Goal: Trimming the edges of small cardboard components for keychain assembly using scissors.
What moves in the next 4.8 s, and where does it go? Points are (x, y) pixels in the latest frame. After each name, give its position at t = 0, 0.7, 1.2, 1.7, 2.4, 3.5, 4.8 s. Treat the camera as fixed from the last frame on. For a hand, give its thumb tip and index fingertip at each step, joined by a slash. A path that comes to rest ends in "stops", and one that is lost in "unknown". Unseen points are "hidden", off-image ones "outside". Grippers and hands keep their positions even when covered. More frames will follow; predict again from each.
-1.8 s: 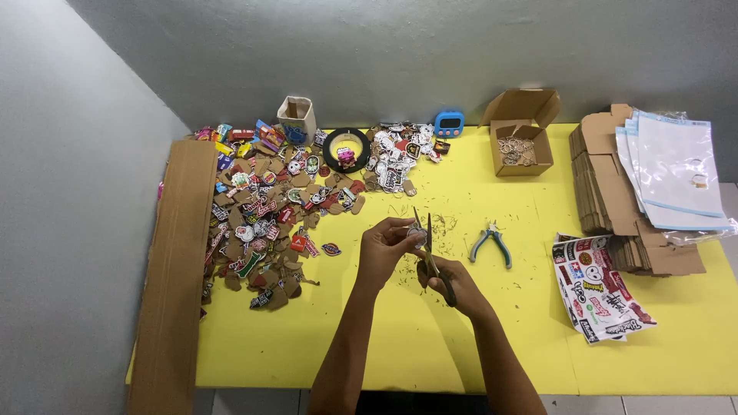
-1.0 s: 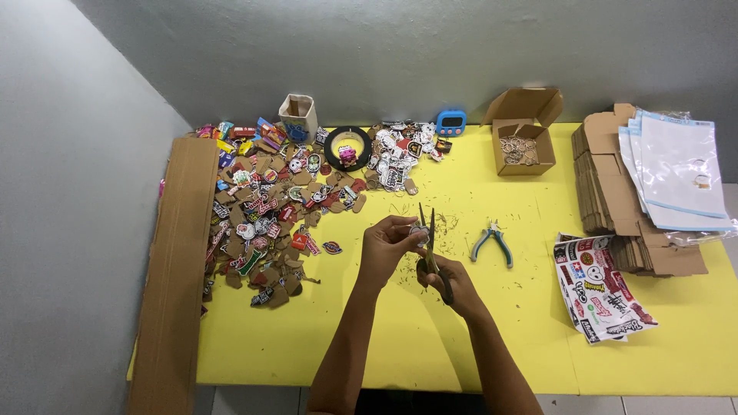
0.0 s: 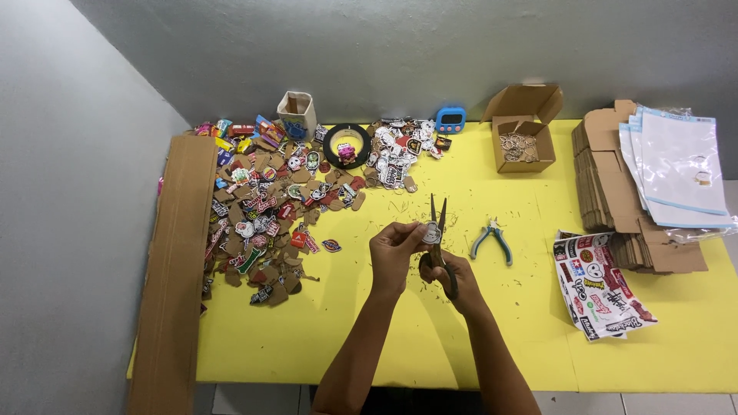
right hand: (430, 265)/(428, 273) (430, 266)/(424, 273) (428, 268)/(426, 274) (433, 267)/(429, 273) (435, 268)/(430, 275) (426, 272)/(418, 271) (427, 268)/(414, 257)

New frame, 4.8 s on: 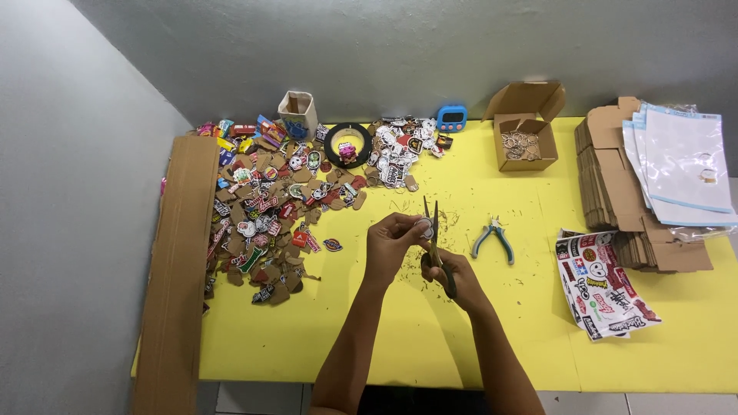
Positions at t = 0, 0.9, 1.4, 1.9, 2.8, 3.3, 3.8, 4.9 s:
black-handled scissors: (435, 244) (444, 237) (444, 237) (442, 237) (445, 232) (469, 223) (437, 238) (432, 241)
small gray-white sticker cardboard piece: (424, 228) (440, 228) (442, 231) (439, 230) (440, 228) (429, 232) (412, 225) (413, 222)
left hand: (424, 225)/(423, 217) (434, 227)/(429, 230) (439, 224)/(435, 215) (434, 217)/(433, 218) (426, 214)/(428, 217) (427, 222)/(427, 218) stops
right hand: (426, 266)/(413, 255) (433, 260)/(429, 266) (435, 261)/(431, 269) (429, 258)/(425, 269) (432, 254)/(424, 258) (435, 239)/(445, 216) (431, 263)/(422, 237) (426, 265)/(418, 244)

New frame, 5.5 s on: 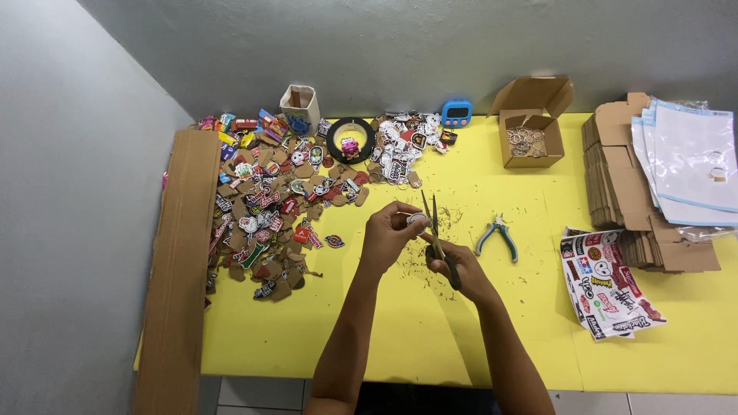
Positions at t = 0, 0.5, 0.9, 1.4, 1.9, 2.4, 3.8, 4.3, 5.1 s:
black-handled scissors: (436, 237) (437, 234) (437, 232) (437, 235) (436, 236) (456, 225) (432, 245) (433, 246) (440, 237)
right hand: (429, 261)/(420, 241) (429, 254)/(417, 241) (432, 252)/(420, 242) (431, 256)/(424, 236) (430, 262)/(427, 236) (439, 246)/(437, 222) (422, 268)/(414, 254) (427, 269)/(415, 260) (430, 258)/(424, 264)

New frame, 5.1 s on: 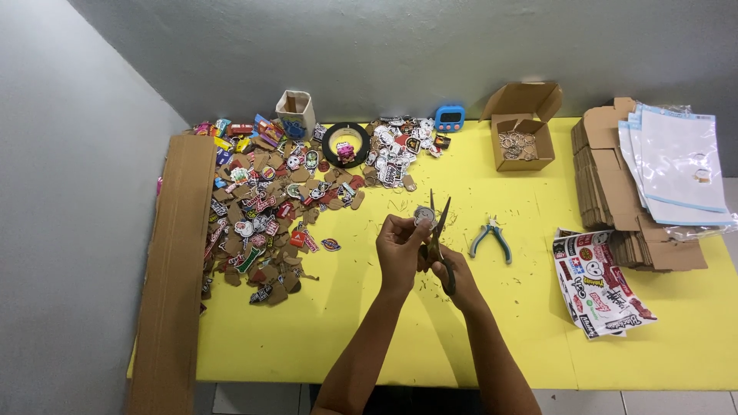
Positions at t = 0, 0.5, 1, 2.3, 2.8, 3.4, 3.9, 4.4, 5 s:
black-handled scissors: (436, 239) (437, 236) (436, 235) (435, 244) (435, 245) (434, 244) (434, 244) (434, 242) (481, 224)
small gray-white sticker cardboard piece: (424, 217) (425, 217) (423, 218) (432, 215) (436, 216) (435, 216) (435, 216) (434, 215) (443, 231)
left hand: (426, 220)/(415, 225) (428, 221)/(416, 226) (426, 221)/(414, 225) (426, 220)/(422, 210) (428, 221)/(423, 208) (428, 221)/(422, 207) (429, 221)/(423, 208) (430, 222)/(425, 207) (438, 235)/(436, 223)
right hand: (427, 259)/(421, 266) (430, 257)/(428, 265) (424, 255)/(425, 268) (426, 268)/(416, 249) (428, 269)/(424, 272) (423, 268)/(420, 272) (425, 267)/(422, 272) (425, 265)/(413, 257) (448, 235)/(457, 219)

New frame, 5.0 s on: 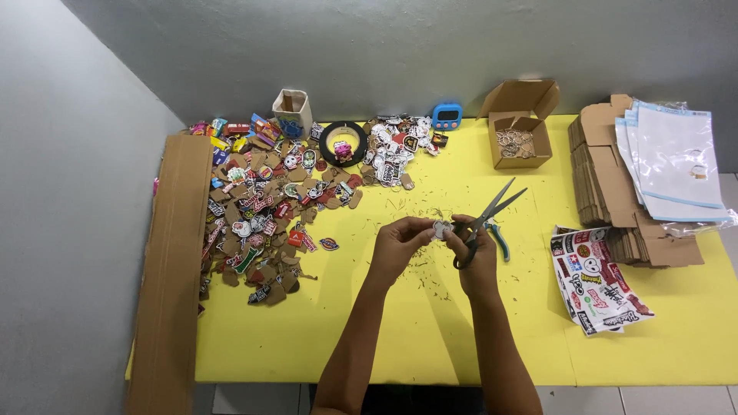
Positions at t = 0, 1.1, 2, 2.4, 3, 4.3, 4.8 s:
black-handled scissors: (479, 222) (481, 227) (534, 228) (527, 230) stops
small gray-white sticker cardboard piece: (441, 229) (441, 238) (373, 226) (394, 233) (413, 236) (417, 240) (417, 241)
left hand: (436, 233)/(434, 221) (432, 236)/(436, 233) (371, 225)/(364, 217) (394, 234)/(389, 226) (412, 238)/(406, 231) (418, 242)/(417, 230) (418, 242)/(417, 231)
right hand: (445, 233)/(455, 217) (442, 242)/(450, 223) (524, 249)/(543, 239) (482, 238)/(485, 229) (463, 229)/(467, 230) (431, 235)/(435, 236) (432, 235)/(435, 237)

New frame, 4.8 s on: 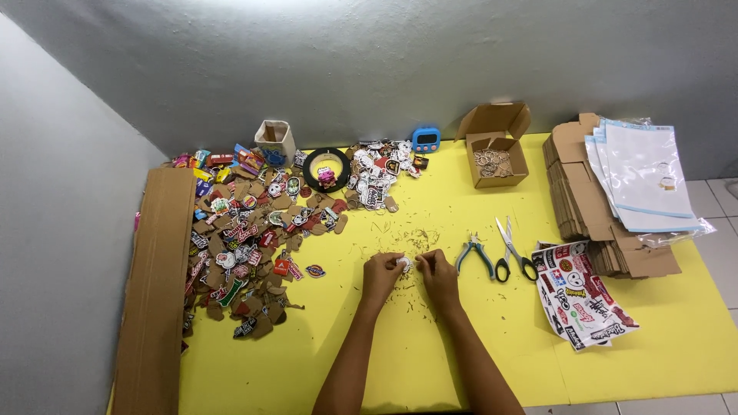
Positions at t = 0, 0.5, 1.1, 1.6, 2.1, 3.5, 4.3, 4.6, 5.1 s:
left hand: (404, 266)/(403, 254) (405, 266)/(403, 255) (406, 266)/(404, 256) (408, 260)/(411, 257) (410, 260)/(410, 257) (414, 262)/(415, 259) (415, 261)/(415, 258) (415, 259)/(416, 258) (421, 262)/(423, 261)
right hand: (418, 258)/(421, 260) (417, 257)/(421, 261) (408, 266)/(413, 270) (416, 266)/(419, 270) (413, 271)/(414, 275) (418, 272)/(416, 275) (420, 271)/(421, 276) (422, 270)/(422, 275) (426, 265)/(427, 269)

